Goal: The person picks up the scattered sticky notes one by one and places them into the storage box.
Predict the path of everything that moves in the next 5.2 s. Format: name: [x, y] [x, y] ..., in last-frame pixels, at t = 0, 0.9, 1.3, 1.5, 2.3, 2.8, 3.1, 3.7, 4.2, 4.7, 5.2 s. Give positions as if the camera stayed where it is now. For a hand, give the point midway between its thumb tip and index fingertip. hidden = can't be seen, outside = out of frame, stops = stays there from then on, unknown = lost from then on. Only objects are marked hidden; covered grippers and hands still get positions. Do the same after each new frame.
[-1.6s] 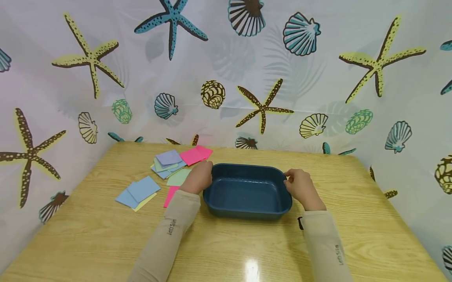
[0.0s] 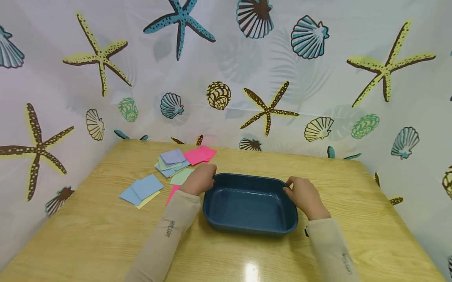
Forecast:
light blue sticky note: [147, 186] [147, 186] [149, 186] [151, 187] [177, 170] [260, 198] [268, 211] stops
left hand: [216, 177] [163, 171] [163, 180] [165, 181] [187, 171] [266, 199] [278, 208] [282, 213] [281, 207] [212, 150] [184, 155]

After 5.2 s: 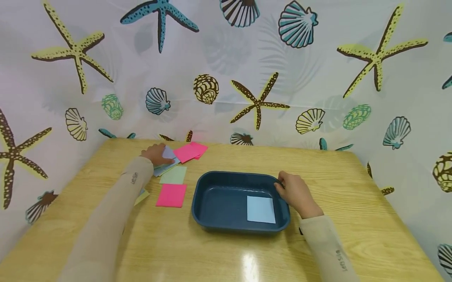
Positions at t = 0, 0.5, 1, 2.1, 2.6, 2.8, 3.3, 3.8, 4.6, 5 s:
lavender sticky note: [164, 153] [168, 154] [182, 146] [262, 207] stops
left hand: [173, 153] [177, 153] [190, 148] [267, 205] [270, 207] [271, 208] [272, 207] [269, 201] [173, 153] [167, 157]

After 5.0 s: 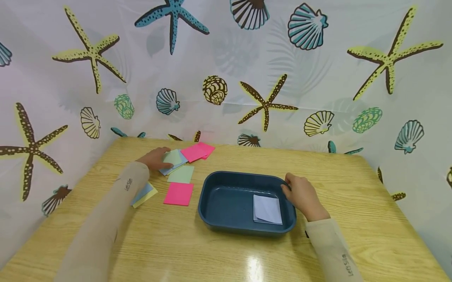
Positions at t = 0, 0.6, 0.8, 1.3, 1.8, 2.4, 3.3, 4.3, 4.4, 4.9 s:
pale green sticky note: [171, 157] [172, 157] [174, 152] [238, 164] [272, 202] [270, 209] stops
left hand: [175, 157] [175, 157] [179, 153] [237, 167] [269, 203] [268, 207] [269, 206] [201, 151] [201, 153] [198, 156]

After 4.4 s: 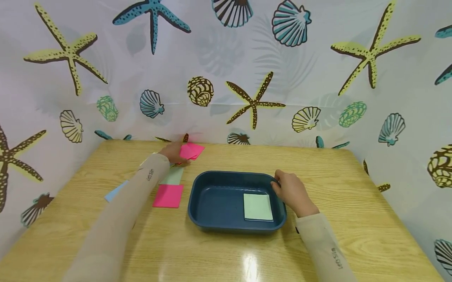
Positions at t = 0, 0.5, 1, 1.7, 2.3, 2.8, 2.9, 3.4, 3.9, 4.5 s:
bright pink sticky note: [185, 153] [184, 153] [189, 147] [257, 192] [259, 206] stops
left hand: [190, 153] [187, 156] [196, 149] [257, 190] [257, 206] [259, 206] [259, 207] [260, 200] [217, 140] [197, 147]

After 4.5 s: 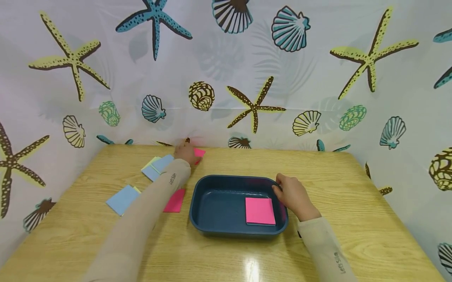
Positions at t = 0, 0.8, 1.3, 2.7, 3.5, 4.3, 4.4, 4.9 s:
bright pink sticky note: [194, 155] [193, 160] [193, 160] [256, 191] [264, 209] [263, 211] stops
left hand: [198, 151] [196, 159] [197, 158] [256, 189] [264, 209] [264, 208] [263, 204] [209, 167]

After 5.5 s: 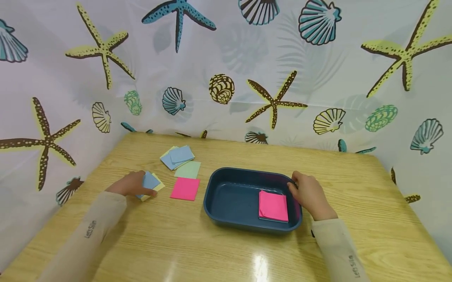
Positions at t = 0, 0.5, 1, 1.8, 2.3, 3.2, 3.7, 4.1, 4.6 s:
light blue sticky note: [145, 184] [148, 183] [154, 174] [268, 185] [281, 201] [279, 204] [275, 203] [274, 206] [280, 204]
left hand: [155, 182] [155, 185] [160, 175] [266, 184] [279, 199] [279, 201] [276, 201] [275, 204] [281, 202]

